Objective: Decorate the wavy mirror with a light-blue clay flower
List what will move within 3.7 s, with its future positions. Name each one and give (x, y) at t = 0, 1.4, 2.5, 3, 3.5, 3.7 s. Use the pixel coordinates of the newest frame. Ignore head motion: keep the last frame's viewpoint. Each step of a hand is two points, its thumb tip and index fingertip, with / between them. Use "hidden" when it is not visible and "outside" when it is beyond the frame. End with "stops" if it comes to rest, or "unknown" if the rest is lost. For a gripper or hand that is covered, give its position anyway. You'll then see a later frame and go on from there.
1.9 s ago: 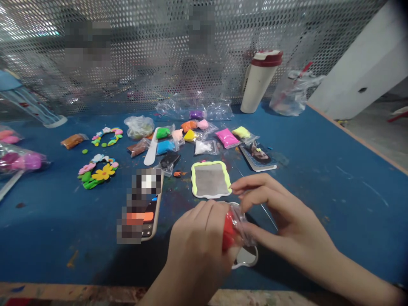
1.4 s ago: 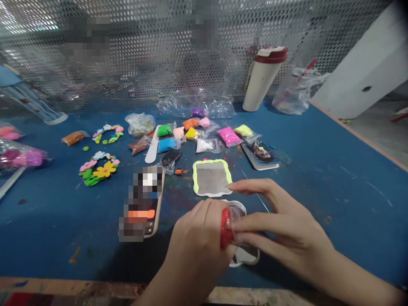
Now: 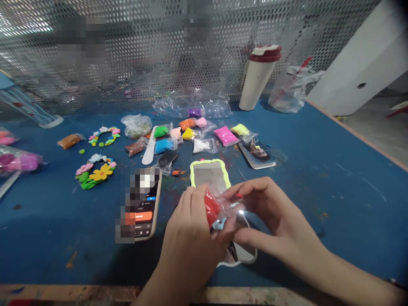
bag of red clay: (214, 208) (244, 253) hidden (171, 135) stops
small piece of red clay: (239, 196) (258, 206) (246, 172) (232, 216) (200, 227) hidden
left hand: (221, 215)/(214, 192) (231, 230)/(242, 246) (187, 137)/(185, 128) (242, 226)/(245, 210) (202, 227)/(208, 230) (202, 230)/(211, 237)
right hand: (229, 228)/(238, 203) (246, 218)/(257, 213) (249, 177)/(247, 174) (248, 219)/(237, 222) (261, 226)/(252, 212) (255, 230)/(256, 235)

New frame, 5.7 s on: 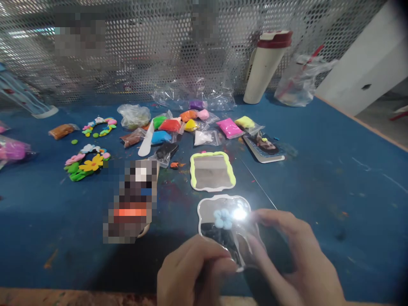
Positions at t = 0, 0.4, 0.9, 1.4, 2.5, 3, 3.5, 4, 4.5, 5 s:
small piece of red clay: hidden hidden hidden (228, 243) hidden (237, 238) (229, 235) (237, 241) (246, 248) (242, 241)
right hand: (256, 241)/(255, 223) (248, 250)/(236, 244) (253, 259)/(232, 246) (268, 223)/(255, 204) (266, 162)/(266, 171) (275, 214)/(254, 221) (270, 242)/(262, 262) (273, 237)/(266, 271) (286, 231)/(264, 240) (257, 234)/(258, 262)

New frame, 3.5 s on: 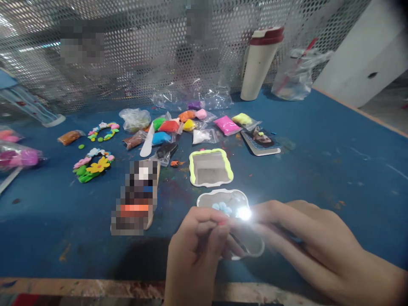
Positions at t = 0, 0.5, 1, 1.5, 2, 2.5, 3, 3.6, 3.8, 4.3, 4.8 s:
small piece of red clay: (223, 223) (229, 227) (236, 232) (234, 227) (239, 236) (239, 239) (236, 239) (233, 239) hidden hidden hidden
left hand: (223, 221)/(231, 225) (224, 232)/(237, 232) (231, 233)/(240, 234) (232, 231)/(242, 232) (237, 240)/(246, 237) (237, 241)/(246, 239) (238, 240)/(247, 241) (229, 240)/(240, 237) (232, 242)/(244, 238) (237, 252)/(243, 249) (215, 250)/(230, 247)
right hand: (259, 226)/(252, 245) (260, 220)/(256, 253) (271, 214)/(252, 224) (248, 220)/(248, 244) (250, 232)/(253, 258) (249, 232)/(249, 255) (251, 236)/(252, 262) (245, 230)/(252, 258) (250, 229)/(254, 252) (254, 226)/(251, 242) (267, 235)/(257, 242)

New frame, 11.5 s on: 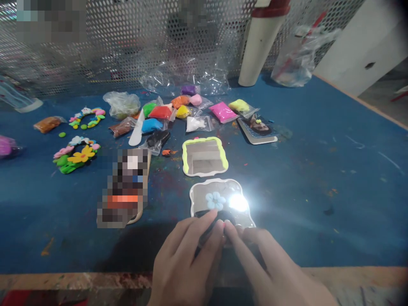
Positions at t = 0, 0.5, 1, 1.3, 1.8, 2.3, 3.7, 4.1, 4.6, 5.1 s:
small piece of red clay: hidden (224, 227) (225, 223) (225, 221) (226, 216) (224, 217) (227, 225) (229, 226) (232, 227) (235, 236)
left hand: (216, 236)/(225, 224) (215, 238)/(224, 227) (217, 233)/(226, 223) (218, 235)/(232, 233) (225, 214)/(235, 217) (223, 215)/(230, 217) (228, 222)/(230, 225) (227, 223)/(237, 229) (228, 222)/(232, 223) (231, 230)/(241, 230)

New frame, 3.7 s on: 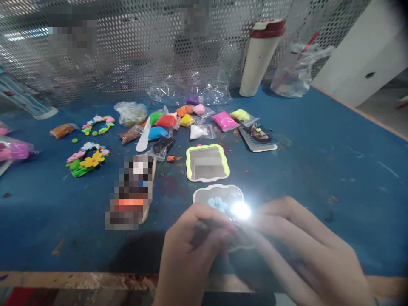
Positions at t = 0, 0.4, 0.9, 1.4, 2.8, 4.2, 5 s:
small piece of red clay: (228, 227) (230, 227) (232, 228) (235, 237) hidden hidden (222, 240)
left hand: (229, 224)/(231, 227) (228, 225)/(237, 230) (229, 224)/(232, 225) (232, 233)/(240, 231) (219, 238)/(223, 255) (227, 243)/(231, 228) (250, 250)/(242, 234)
right hand: (256, 227)/(240, 225) (250, 229)/(231, 232) (240, 224)/(236, 241) (236, 228)/(238, 246) (234, 230)/(236, 225) (251, 203)/(243, 217) (238, 231)/(239, 220)

